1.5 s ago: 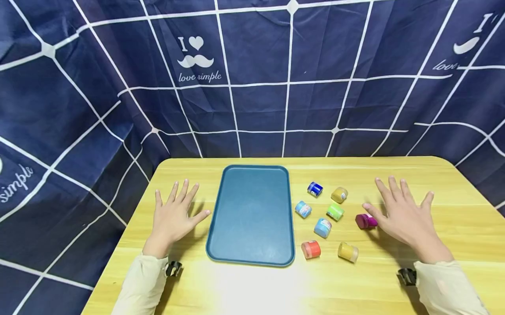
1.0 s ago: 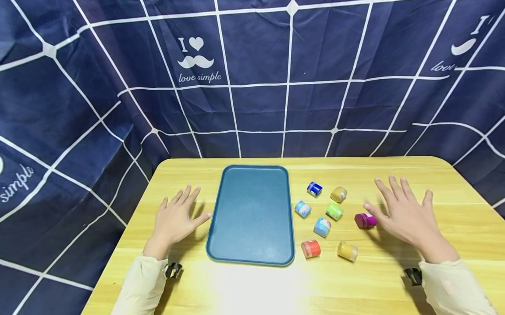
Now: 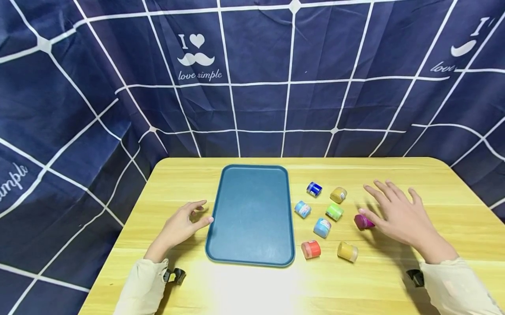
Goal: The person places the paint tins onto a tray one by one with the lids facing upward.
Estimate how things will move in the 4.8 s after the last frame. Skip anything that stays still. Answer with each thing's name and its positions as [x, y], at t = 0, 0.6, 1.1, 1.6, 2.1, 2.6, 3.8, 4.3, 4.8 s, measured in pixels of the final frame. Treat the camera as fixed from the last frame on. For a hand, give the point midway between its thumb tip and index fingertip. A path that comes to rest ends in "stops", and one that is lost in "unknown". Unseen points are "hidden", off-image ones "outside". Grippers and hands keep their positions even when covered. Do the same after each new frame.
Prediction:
purple paint tin: [364, 222] [364, 222] [364, 222] [364, 222] [364, 222] [364, 220] [366, 213] [356, 210] [344, 210]
left hand: [216, 210] [218, 215] [219, 217] [219, 220] stops
right hand: [372, 198] [369, 202] [371, 208] [371, 216] [369, 222] [372, 223] [375, 217] [365, 213] [353, 213]

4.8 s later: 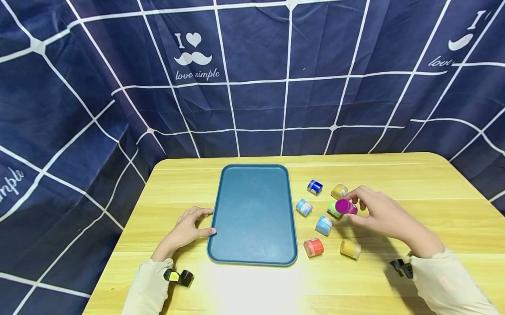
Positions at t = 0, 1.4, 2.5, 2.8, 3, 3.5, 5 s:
purple paint tin: [346, 207] [300, 220] [285, 240] [282, 242] stops
right hand: [355, 211] [311, 224] [295, 242] [292, 244] [293, 245] [292, 244] [347, 226]

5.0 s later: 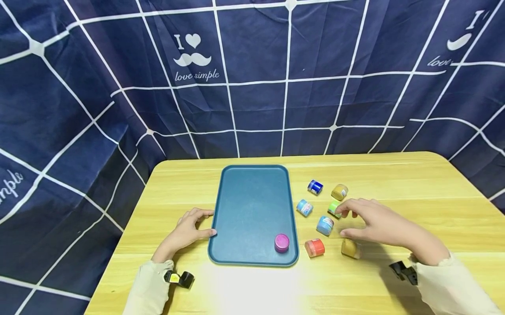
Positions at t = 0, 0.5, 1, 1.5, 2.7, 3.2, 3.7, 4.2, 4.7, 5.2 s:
yellow paint tin: [350, 249] [350, 249] [350, 249] [351, 249] [351, 249] [352, 248] [348, 237] [334, 228] [318, 221] [301, 220]
right hand: [347, 225] [359, 237] [361, 249] [363, 252] [362, 255] [363, 252] [360, 243] [347, 231] [330, 225] [314, 224]

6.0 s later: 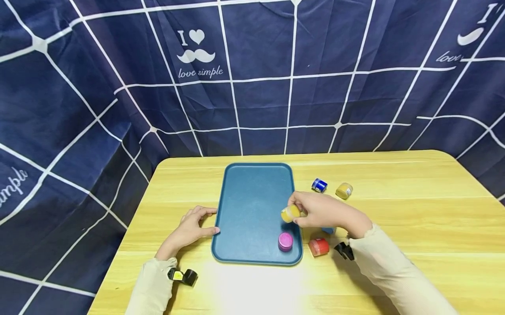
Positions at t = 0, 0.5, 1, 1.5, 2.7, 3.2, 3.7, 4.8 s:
right hand: [301, 216] [296, 214] [294, 215] [293, 217] [294, 214] [310, 221] [322, 237] [325, 248]

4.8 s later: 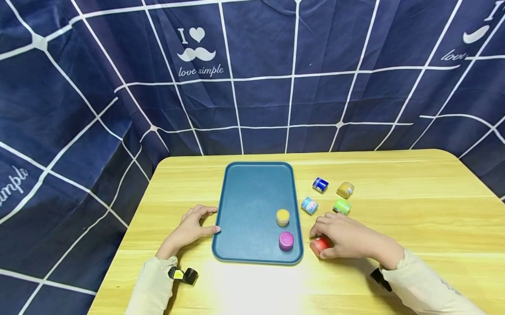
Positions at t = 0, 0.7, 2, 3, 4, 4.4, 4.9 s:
red paint tin: [320, 247] [320, 247] [314, 226] [288, 216] [267, 224] [264, 227] [262, 229]
right hand: [325, 248] [325, 250] [322, 229] [297, 220] [278, 226] [275, 229] [272, 232]

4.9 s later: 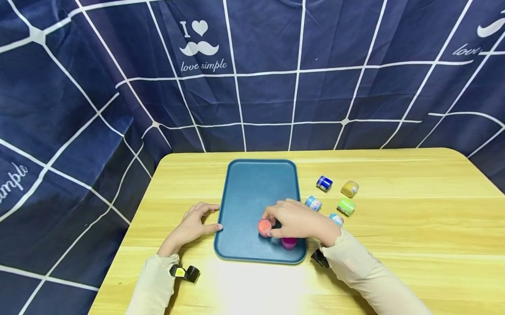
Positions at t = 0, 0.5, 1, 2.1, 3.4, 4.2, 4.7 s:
right hand: [275, 231] [276, 231] [275, 232] [297, 211] [342, 221] [343, 228] [341, 228]

